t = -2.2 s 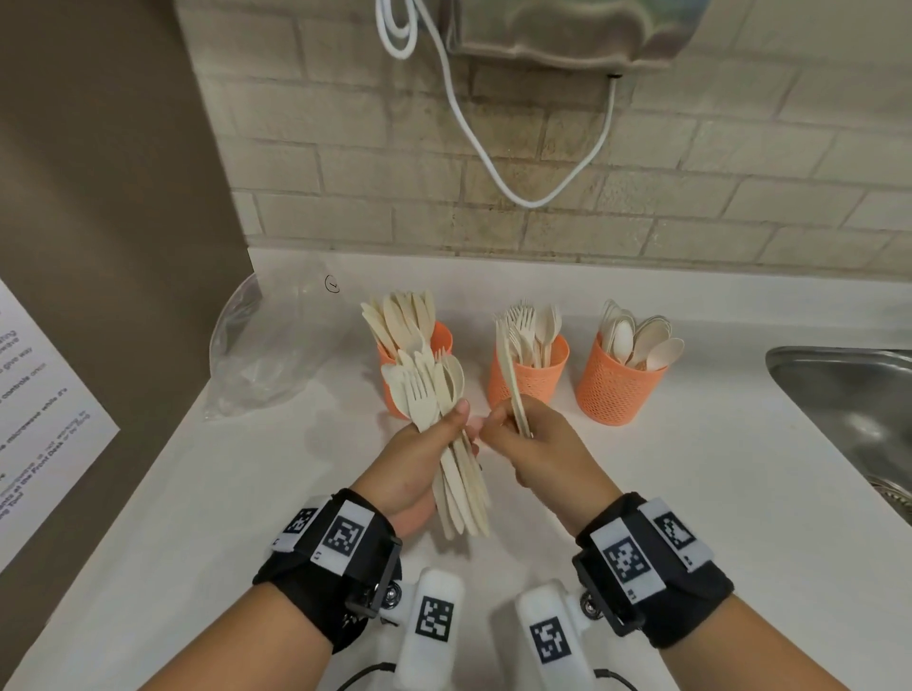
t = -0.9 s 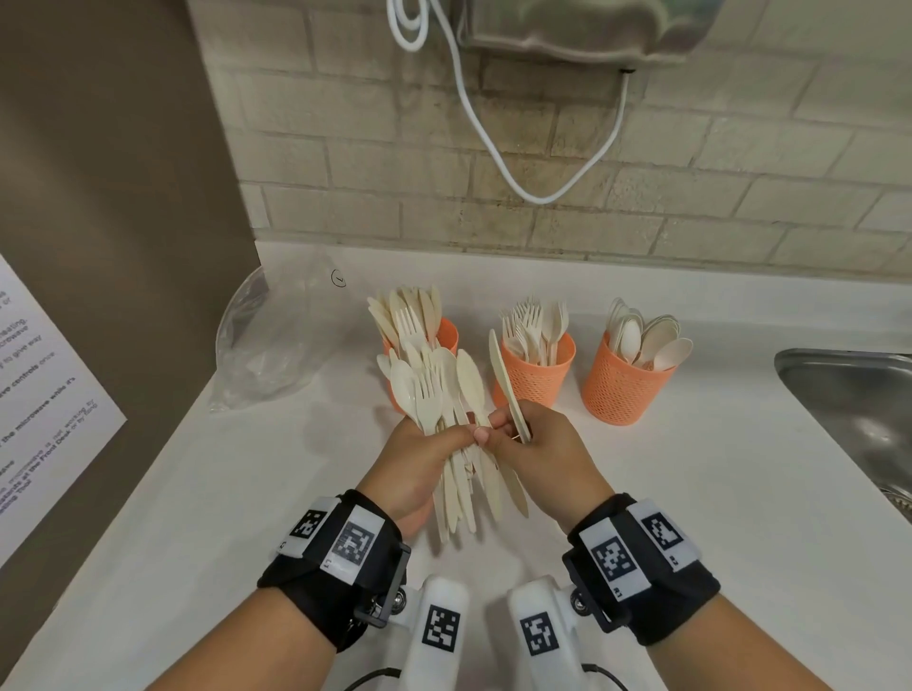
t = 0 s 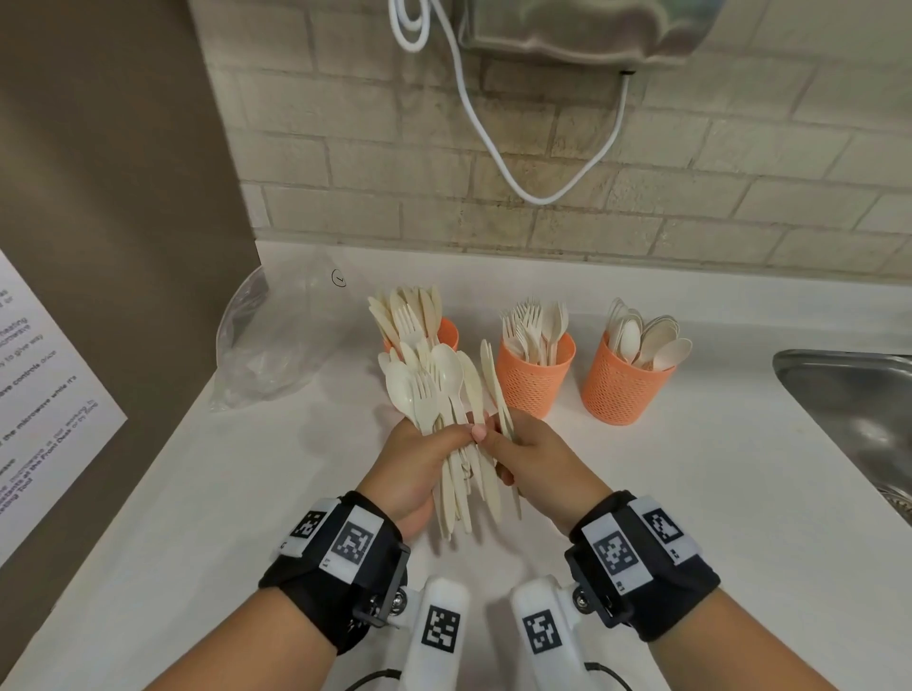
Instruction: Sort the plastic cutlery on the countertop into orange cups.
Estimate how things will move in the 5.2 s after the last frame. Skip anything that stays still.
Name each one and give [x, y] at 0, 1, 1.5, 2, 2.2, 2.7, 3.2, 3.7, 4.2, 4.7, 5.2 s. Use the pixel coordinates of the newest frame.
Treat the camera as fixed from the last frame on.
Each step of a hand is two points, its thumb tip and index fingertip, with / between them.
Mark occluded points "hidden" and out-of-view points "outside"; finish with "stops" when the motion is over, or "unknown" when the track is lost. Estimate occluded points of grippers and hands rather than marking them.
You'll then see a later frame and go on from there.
bunch of mixed plastic cutlery: [447, 423] [436, 419] [438, 422] [442, 424] [443, 424] [443, 420] [434, 415] [438, 413] [436, 411] [433, 408] [434, 400]
bunch of plastic knives: [502, 407] [532, 400] [511, 394] [505, 391] [500, 394] [501, 396] [511, 401] [506, 399] [509, 396] [519, 396] [489, 394]
left hand: [480, 430]/[486, 404] [470, 419]/[469, 399] [465, 433]/[476, 389] [468, 439]/[492, 401] [461, 439]/[495, 406] [463, 443]/[492, 409] [462, 434]/[473, 406] [480, 426]/[486, 400] [463, 424]/[475, 406] [458, 395]/[466, 396] [457, 400]/[485, 389]
right hand: [474, 420]/[483, 443] [509, 397]/[508, 433] [461, 419]/[482, 420] [470, 434]/[468, 426] [461, 435]/[464, 431] [482, 429]/[485, 443] [498, 385]/[494, 415] [468, 414]/[479, 430] [488, 417]/[492, 429] [500, 400]/[493, 404] [448, 425]/[462, 426]

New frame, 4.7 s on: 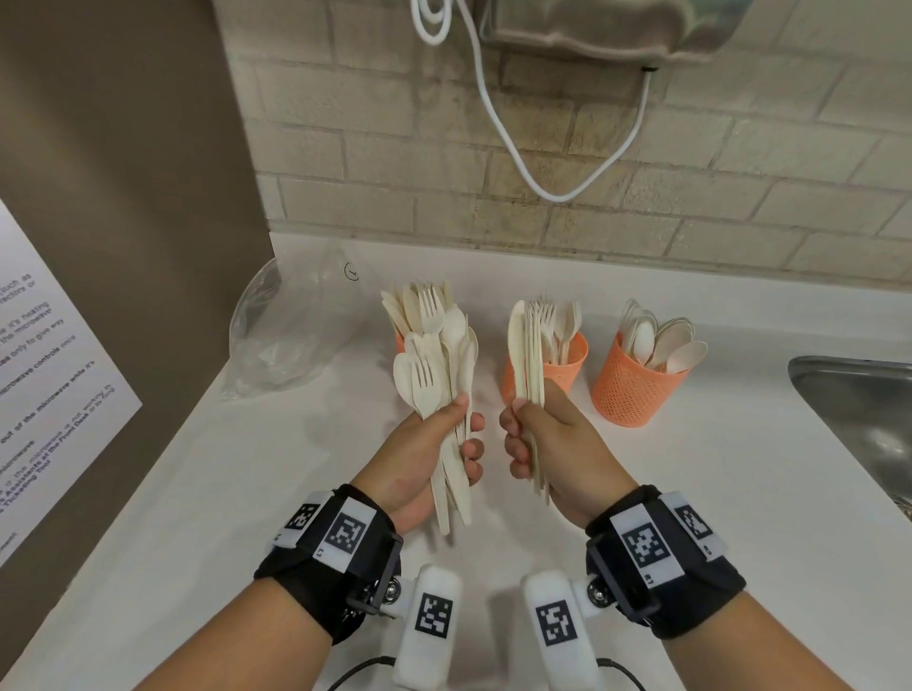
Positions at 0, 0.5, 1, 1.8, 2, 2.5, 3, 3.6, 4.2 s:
bunch of plastic knives: [532, 395] [501, 392] [501, 391] [501, 390] [502, 393] [532, 388] [516, 386] [549, 376] [489, 377]
left hand: [469, 391]/[477, 393] [469, 396]/[497, 386] [465, 417]/[493, 388] [471, 425]/[497, 391] [470, 422]/[494, 394] [469, 409]/[478, 377] [481, 411]/[487, 387] [469, 416]/[476, 380] [483, 432]/[498, 391]
right hand: [512, 397]/[505, 402] [460, 421]/[473, 422] [481, 422]/[474, 436] [474, 423]/[482, 433] [481, 417]/[472, 422] [507, 387]/[501, 390] [473, 397]/[483, 417] [514, 367]/[517, 379] [456, 401]/[456, 410]

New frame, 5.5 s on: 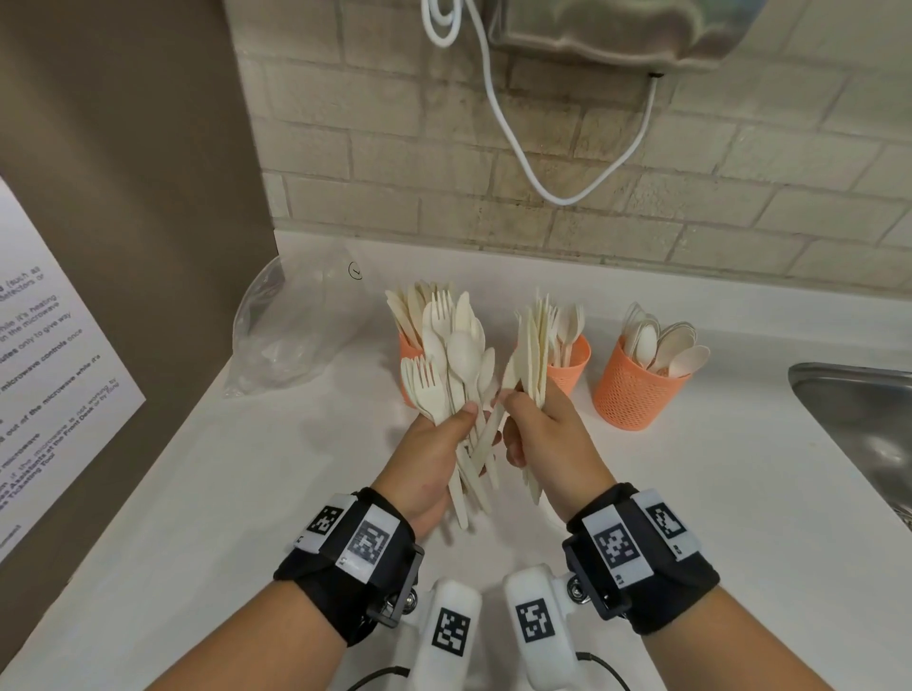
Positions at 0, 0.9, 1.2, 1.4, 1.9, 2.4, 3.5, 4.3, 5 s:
bunch of mixed plastic cutlery: [455, 402] [458, 405] [460, 405] [463, 404] [452, 405] [458, 412] [470, 425] [461, 415] [440, 409]
bunch of plastic knives: [534, 385] [542, 385] [532, 364] [530, 357] [566, 361] [541, 391] [552, 377] [533, 384] [542, 397]
left hand: [474, 400]/[492, 386] [475, 408]/[496, 391] [483, 420]/[498, 395] [490, 428]/[501, 398] [471, 416]/[485, 400] [504, 406]/[508, 412] [494, 438]/[513, 420] [504, 441]/[502, 399] [470, 421]/[461, 395]
right hand: [505, 393]/[496, 404] [498, 390]/[496, 395] [490, 382]/[495, 372] [488, 371]/[500, 372] [533, 356]/[524, 371] [483, 402]/[493, 380] [489, 398]/[509, 378] [479, 406]/[492, 374] [497, 396]/[497, 421]

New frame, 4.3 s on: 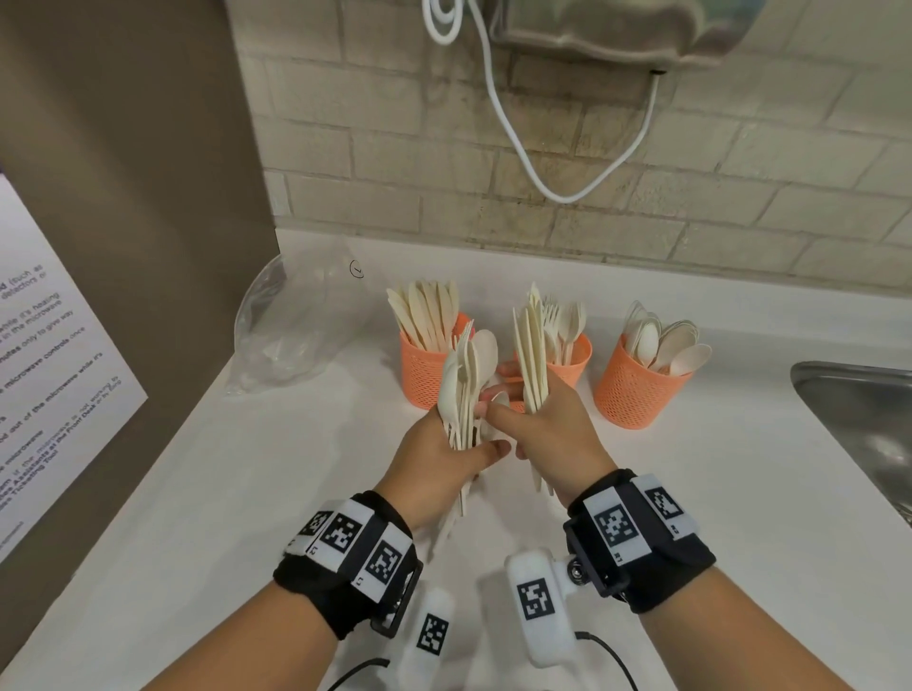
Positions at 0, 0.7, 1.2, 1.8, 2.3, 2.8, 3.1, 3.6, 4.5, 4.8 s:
bunch of mixed plastic cutlery: [462, 413] [441, 408] [433, 406] [391, 389] [379, 383] [393, 391] [386, 388] [402, 395] [434, 413] [437, 411]
bunch of plastic knives: [534, 382] [543, 395] [520, 416] [523, 277] [456, 289] [453, 309] [444, 309] [455, 306] hidden hidden
left hand: [505, 439]/[503, 397] [471, 419]/[462, 393] [462, 416]/[454, 394] [423, 393]/[415, 373] [409, 386]/[401, 364] [422, 396]/[415, 376] [416, 393]/[410, 372] [436, 396]/[442, 365] [453, 432]/[471, 395] [464, 419]/[476, 389]
right hand: [480, 404]/[493, 372] [498, 394]/[498, 419] [490, 419]/[495, 438] [487, 272]/[474, 306] [419, 281]/[440, 296] [451, 292]/[449, 288] [451, 300]/[445, 292] [408, 375]/[423, 378] [435, 386]/[457, 390] [435, 382]/[459, 391]

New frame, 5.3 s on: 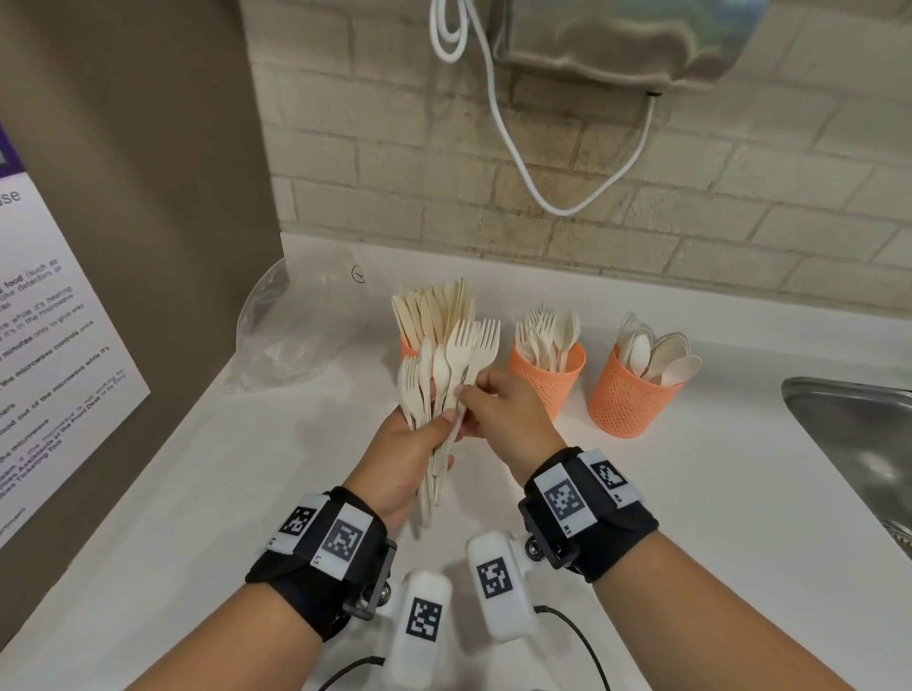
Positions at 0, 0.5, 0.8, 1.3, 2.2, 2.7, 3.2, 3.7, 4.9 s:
bunch of plastic forks: [470, 373] [483, 377] [513, 368] [498, 383] [505, 381] [475, 378] [480, 378] [506, 383] [506, 381]
left hand: [453, 409]/[467, 388] [453, 394]/[463, 376] [439, 398]/[443, 387] [442, 401]/[446, 391] [441, 400]/[444, 390] [462, 409]/[480, 382] [465, 442]/[492, 389] [456, 405]/[474, 372] [467, 429]/[484, 420]
right hand: [457, 390]/[464, 405] [463, 380]/[456, 377] [502, 377]/[491, 379] [498, 388]/[496, 393] [506, 381]/[494, 411] [435, 404]/[445, 405] [439, 409]/[446, 421] [462, 392]/[459, 403] [488, 373]/[479, 387]

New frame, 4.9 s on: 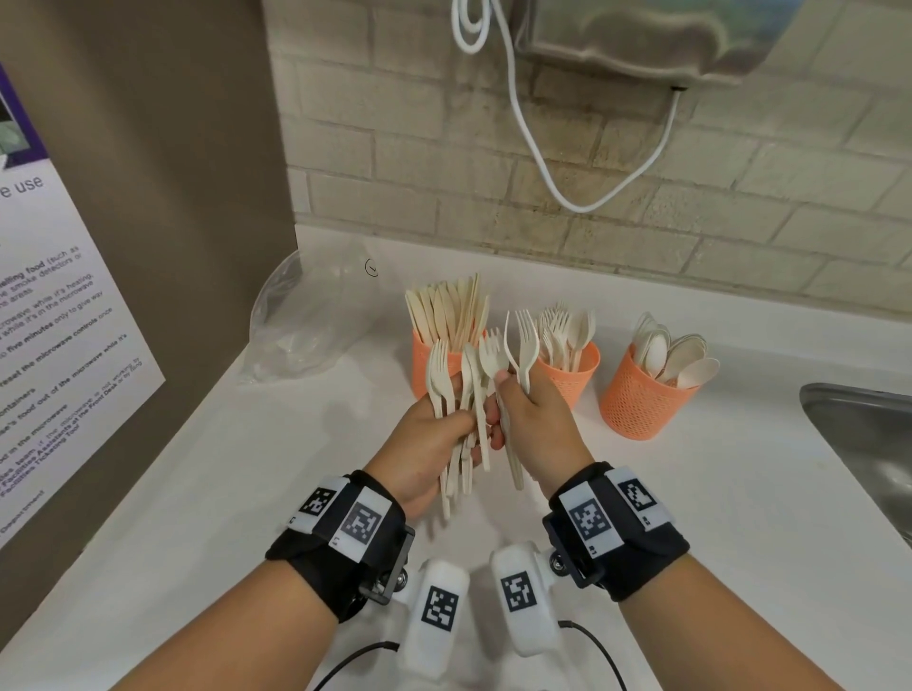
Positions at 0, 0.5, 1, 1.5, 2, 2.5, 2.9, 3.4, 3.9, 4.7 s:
bunch of mixed plastic cutlery: [455, 417] [456, 417] [460, 421] [464, 417] [448, 403] [451, 400] [454, 394] [450, 396] [457, 400] [471, 404]
bunch of plastic forks: [520, 379] [509, 374] [485, 385] [536, 350] [554, 385] [554, 402] [635, 309] [575, 332] [567, 333] [567, 333]
left hand: [479, 427]/[497, 418] [484, 412]/[500, 388] [481, 439]/[518, 395] [477, 436]/[486, 384] [457, 416]/[472, 398] [462, 414]/[476, 396] [465, 412]/[478, 390] [460, 413]/[475, 390] [467, 415]/[481, 395] [478, 407]/[498, 393]
right hand: [501, 370]/[492, 385] [483, 373]/[483, 368] [446, 413]/[456, 430] [503, 342]/[490, 365] [517, 369]/[516, 388] [513, 398]/[522, 426] [591, 305]/[596, 321] [555, 329]/[582, 331] [588, 334]/[577, 287] [485, 372]/[476, 388]

